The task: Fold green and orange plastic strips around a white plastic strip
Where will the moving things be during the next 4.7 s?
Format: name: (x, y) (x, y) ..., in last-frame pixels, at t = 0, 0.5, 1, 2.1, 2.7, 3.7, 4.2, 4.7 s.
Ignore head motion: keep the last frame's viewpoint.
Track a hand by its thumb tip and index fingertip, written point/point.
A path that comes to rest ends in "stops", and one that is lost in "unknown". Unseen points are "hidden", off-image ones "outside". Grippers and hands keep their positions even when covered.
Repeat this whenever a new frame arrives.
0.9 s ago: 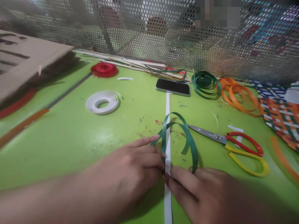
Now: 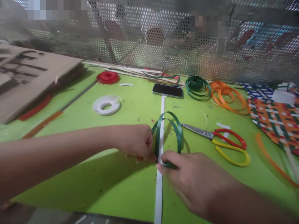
left hand: (154, 162)/(144, 164) (154, 162)/(144, 165) (148, 159)/(145, 162) (151, 161)/(143, 163) (152, 164)/(146, 164) stops
right hand: (173, 176)/(160, 170) (179, 183)/(161, 173) (174, 180)/(159, 171) (173, 179)/(158, 170) (176, 181)/(159, 170) (174, 168)/(163, 175) (172, 166)/(165, 177) (173, 169)/(162, 176)

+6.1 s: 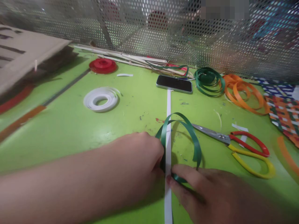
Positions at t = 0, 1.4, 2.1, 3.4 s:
green plastic strip: (164, 138) (163, 144) stops
left hand: (152, 170)/(149, 181) (162, 188)/(165, 187) (158, 198)/(168, 183) (163, 204)/(170, 188)
right hand: (187, 175)/(177, 179) (186, 180)/(173, 181) (189, 185)/(173, 180) unknown

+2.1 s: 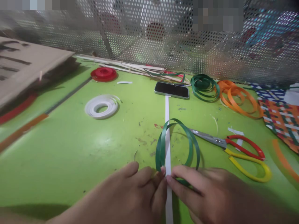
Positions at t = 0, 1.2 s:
left hand: (157, 204)/(167, 188) (162, 210)/(169, 193)

